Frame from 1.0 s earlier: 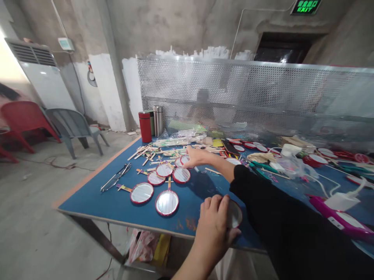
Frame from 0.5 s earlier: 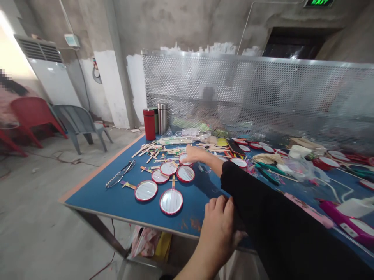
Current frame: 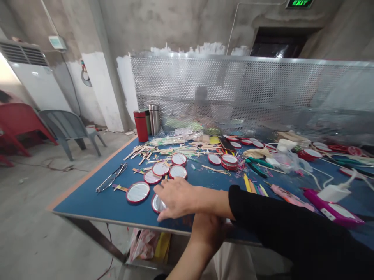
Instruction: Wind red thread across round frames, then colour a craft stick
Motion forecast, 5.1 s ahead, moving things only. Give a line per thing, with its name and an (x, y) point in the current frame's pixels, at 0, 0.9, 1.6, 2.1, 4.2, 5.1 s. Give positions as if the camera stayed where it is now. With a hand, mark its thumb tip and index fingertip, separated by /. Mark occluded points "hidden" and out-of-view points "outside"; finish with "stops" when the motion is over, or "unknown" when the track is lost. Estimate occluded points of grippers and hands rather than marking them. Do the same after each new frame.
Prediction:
red-rimmed round fan with stick handle: (160, 202) (141, 195) (145, 188) stops
red-rimmed round frame: hidden (225, 222) (227, 212) (218, 201) (217, 213) (216, 218)
left hand: (227, 223)/(225, 197) (231, 223)/(229, 198) (232, 226)/(223, 195) (221, 209)/(216, 185) (214, 200)/(217, 199) (215, 203)/(218, 202)
right hand: (158, 218)/(160, 194) (138, 214)/(133, 183) (154, 177)/(147, 159) (239, 195)/(232, 195) (224, 173)/(226, 169) (221, 201)/(221, 202)

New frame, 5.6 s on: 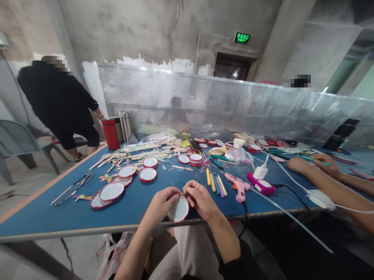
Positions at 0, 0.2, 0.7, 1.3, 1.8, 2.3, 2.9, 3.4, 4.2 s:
right hand: (187, 188)/(187, 190) (185, 189)/(185, 190) (183, 186)/(184, 193) (181, 192)/(181, 194) stops

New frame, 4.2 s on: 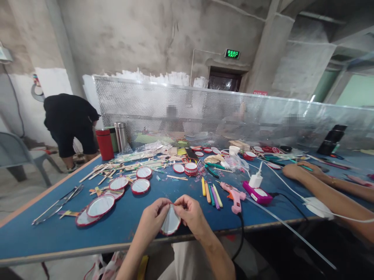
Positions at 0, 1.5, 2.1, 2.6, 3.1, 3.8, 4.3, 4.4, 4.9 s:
red-rimmed round frame: (169, 219) (171, 220) (170, 219) (170, 220) (169, 221) (172, 230) (170, 234) (170, 235) (171, 232)
left hand: (170, 204)/(172, 206) (168, 205)/(172, 206) (168, 205)/(172, 207) (169, 205)/(173, 206) (169, 206)/(173, 208) (176, 214)/(179, 208) (177, 217)/(177, 219) stops
right hand: (173, 205)/(175, 207) (173, 205)/(175, 208) (173, 205)/(175, 209) (173, 206)/(174, 209) (177, 207)/(176, 210) (179, 208)/(177, 212) (176, 211)/(174, 216) (177, 210)/(175, 216) (184, 205)/(181, 210)

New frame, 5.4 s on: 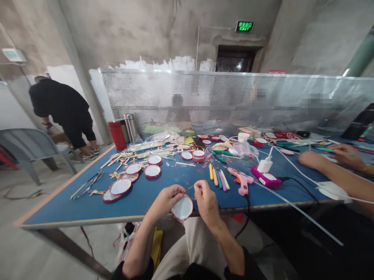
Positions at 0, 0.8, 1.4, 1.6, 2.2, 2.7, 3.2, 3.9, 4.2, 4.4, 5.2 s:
red-rimmed round frame: (182, 207) (179, 196) (178, 195) (177, 194) (176, 193) (178, 194) (179, 187) (168, 169) stops
red-rimmed round frame: (186, 156) (186, 156) (186, 156) (186, 156) (186, 156) (186, 156) (186, 156) (186, 156) (186, 156) (185, 155) (183, 182)
left hand: (184, 193)/(186, 195) (175, 185)/(177, 185) (174, 185)/(176, 185) (173, 184)/(174, 184) (172, 184)/(174, 183) (175, 185)/(177, 185) (164, 182)/(161, 179) (177, 190)/(178, 194) (178, 190)/(177, 197) (179, 190)/(178, 198) (170, 183)/(171, 180)
right hand: (197, 185)/(194, 188) (182, 209)/(181, 213) (180, 209)/(179, 215) (181, 209)/(181, 215) (184, 213)/(184, 218) (189, 194)/(188, 190) (182, 181)/(187, 186) (193, 162)/(194, 162) (188, 161)/(190, 158) (185, 159)/(187, 156) (191, 179)/(194, 178)

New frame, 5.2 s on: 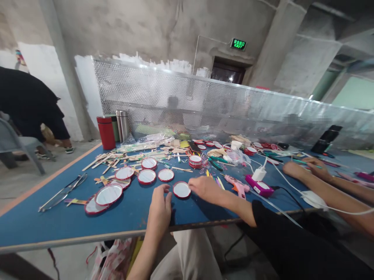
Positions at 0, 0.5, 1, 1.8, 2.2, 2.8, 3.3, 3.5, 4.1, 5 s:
red-rimmed round frame: (182, 190) (182, 190) (182, 190) (182, 190) (182, 190) (179, 203) (179, 217) (176, 212) (179, 215) (179, 212)
left hand: (169, 192)/(170, 188) (172, 194)/(176, 196) unknown

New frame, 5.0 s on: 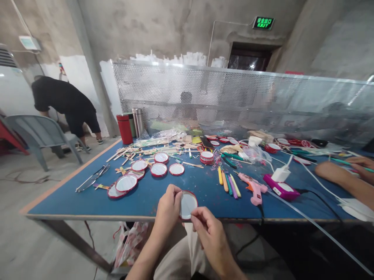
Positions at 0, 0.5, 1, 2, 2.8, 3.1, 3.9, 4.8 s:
red-rimmed round frame: (187, 205) (186, 204) (187, 206) (195, 201) (197, 201) stops
left hand: (179, 192)/(180, 195) (179, 191)/(180, 193) (180, 193)/(183, 195) (188, 212)/(186, 191) (185, 215)/(189, 192) (184, 214)/(188, 192) (183, 211)/(189, 193) (184, 210)/(187, 195)
right hand: (191, 217)/(189, 222) (190, 228)/(192, 229) unknown

